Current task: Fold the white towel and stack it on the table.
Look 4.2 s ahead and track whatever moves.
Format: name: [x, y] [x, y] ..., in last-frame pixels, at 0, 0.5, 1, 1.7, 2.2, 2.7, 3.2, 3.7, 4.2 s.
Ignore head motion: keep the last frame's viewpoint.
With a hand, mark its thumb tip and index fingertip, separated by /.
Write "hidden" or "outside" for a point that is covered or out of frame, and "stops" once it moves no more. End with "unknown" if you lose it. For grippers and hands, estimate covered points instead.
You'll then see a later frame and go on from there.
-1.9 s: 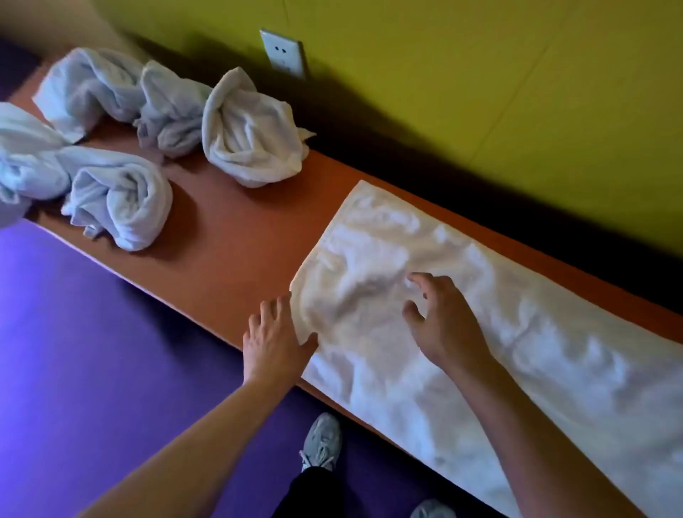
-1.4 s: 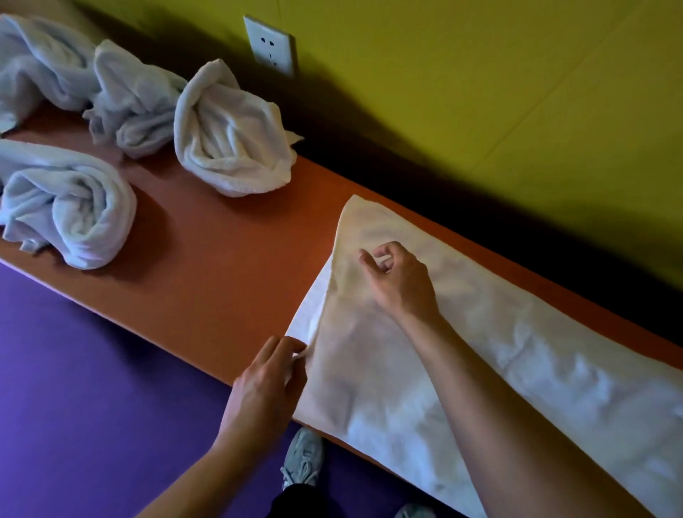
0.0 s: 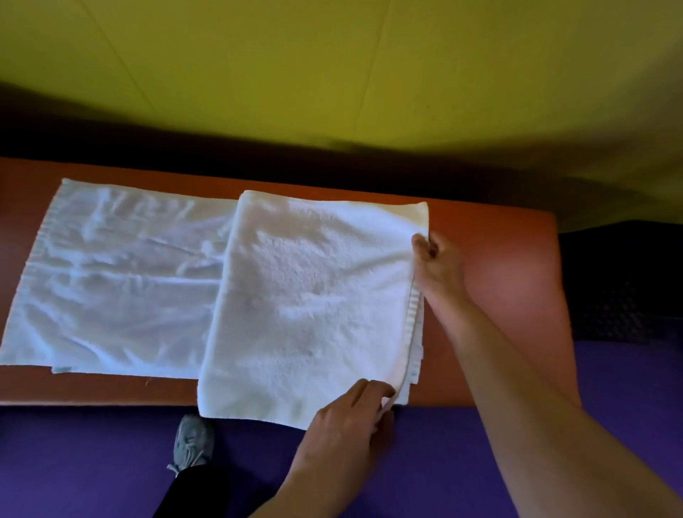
thick white towel: [315, 304] [323, 304] [325, 305] [325, 316] [340, 276] [334, 255] [322, 248] [329, 248] [366, 225]
left hand: [391, 415]/[397, 399] [346, 408]/[349, 374] [226, 395]/[205, 373] [211, 409]/[200, 406] [205, 325]/[213, 306] [241, 199]/[238, 206] [240, 221]/[228, 209] [252, 264]/[238, 258] [377, 286]/[367, 263]
right hand: [417, 237]/[420, 257] [414, 308]/[418, 293] [404, 407]/[413, 414] [402, 408]/[403, 406] [445, 321]/[453, 323] [421, 234]/[431, 232] [382, 242]/[379, 233] [325, 263]/[327, 235] [356, 223]/[364, 216]

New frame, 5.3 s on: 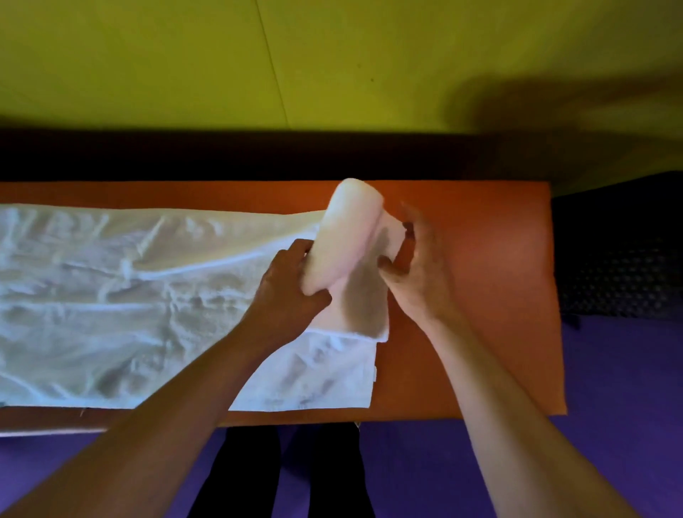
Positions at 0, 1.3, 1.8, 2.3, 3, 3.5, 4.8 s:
thick white towel: [354, 256] [502, 227] [507, 231] [507, 231] [507, 231] [507, 231] hidden
thin white towel: [165, 304] [165, 304] [165, 304] [165, 304] [182, 304] [178, 292] [178, 306]
left hand: [327, 291]/[319, 251] [463, 262]/[474, 244] [451, 281]/[463, 252] [364, 384]/[351, 355] [346, 375]/[345, 371] [203, 412]/[198, 418] outside
right hand: [371, 258]/[402, 205] [529, 261]/[545, 232] [512, 274]/[522, 245] [400, 274]/[397, 255] [367, 241]/[372, 238] [292, 215]/[290, 210] outside

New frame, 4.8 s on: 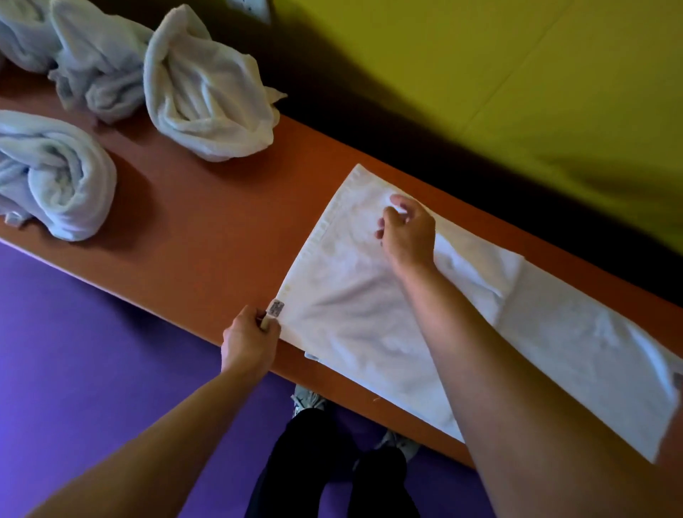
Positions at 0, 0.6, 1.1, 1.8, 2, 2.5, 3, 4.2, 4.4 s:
thin white towel: [379, 304] [385, 289] [384, 304] [411, 265] [409, 258] [410, 261] [417, 261] [365, 237] [367, 238]
left hand: [270, 318]/[270, 322] [283, 323]/[264, 312] [276, 342]/[263, 335] [343, 188]/[336, 190] [351, 174]/[342, 175] [419, 284]/[428, 259] [424, 312]/[434, 271] [319, 249]/[308, 227] [330, 235]/[314, 214]
right hand: [390, 211]/[389, 200] [438, 394]/[450, 406] [469, 421]/[475, 410] [544, 279]/[539, 281] [535, 263]/[532, 266] [516, 285]/[516, 301] [496, 295]/[498, 301] [399, 245]/[427, 231] [397, 251]/[406, 251]

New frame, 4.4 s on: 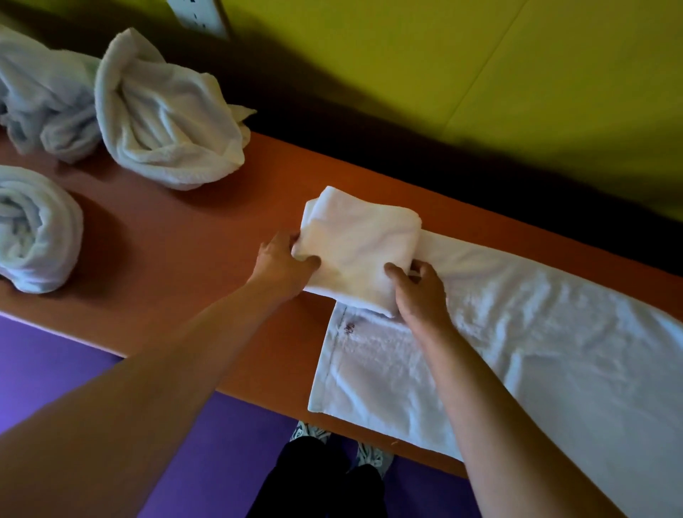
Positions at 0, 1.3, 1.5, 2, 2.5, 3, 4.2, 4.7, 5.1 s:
thin white towel: [357, 251] [625, 450] outside outside outside stops
white towel with small stain: [518, 363] [518, 363] [518, 363] [518, 363] [518, 363] [518, 363] [462, 360] [418, 344] [421, 326]
left hand: [317, 254]/[298, 233] [663, 490]/[658, 466] outside outside outside outside/[658, 511] [545, 514]/outside [335, 407]/[329, 441] [315, 389]/[309, 402]
right hand: [390, 263]/[401, 262] outside outside outside outside outside [598, 276]/[597, 272] [410, 231]/[415, 231] [470, 358]/[474, 352]

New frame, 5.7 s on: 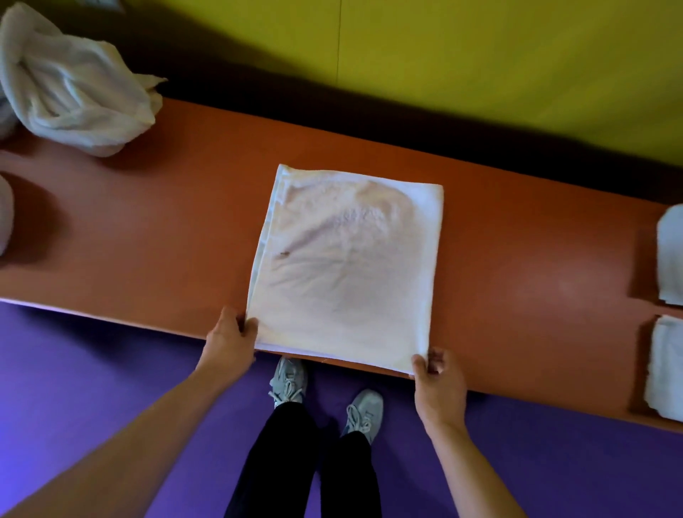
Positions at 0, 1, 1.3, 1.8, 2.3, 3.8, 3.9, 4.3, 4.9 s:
white towel with small stain: [347, 267] [357, 251] [355, 253] [353, 253] [317, 231] [494, 257] [526, 266] [642, 332] [675, 371]
left hand: [253, 320]/[246, 327] [280, 199]/[279, 209] [292, 210]/[278, 195] [324, 291]/[336, 256] [263, 265]/[263, 248] [509, 249]/[496, 238] [547, 260]/[539, 249] outside outside
right hand: [419, 358]/[422, 354] [452, 223]/[452, 233] [439, 230]/[454, 225] [425, 258]/[433, 262] [300, 244]/[309, 237] [591, 265]/[581, 265] [635, 278]/[626, 277] outside outside

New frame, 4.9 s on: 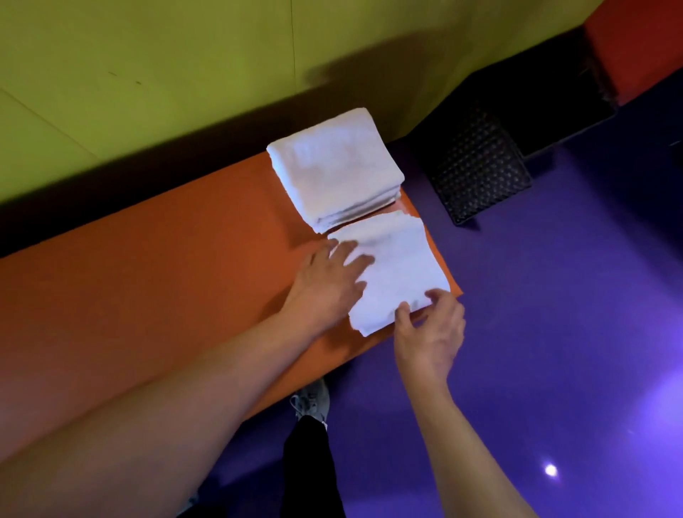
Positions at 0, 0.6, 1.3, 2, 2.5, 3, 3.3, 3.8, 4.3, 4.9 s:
white towel with small stain: [393, 269] [378, 261] stops
left hand: [360, 282]/[369, 255] [281, 295]/[287, 261] outside outside outside outside outside outside unknown
right hand: [404, 303]/[424, 293] [315, 287]/[330, 251] outside outside outside outside outside outside outside outside

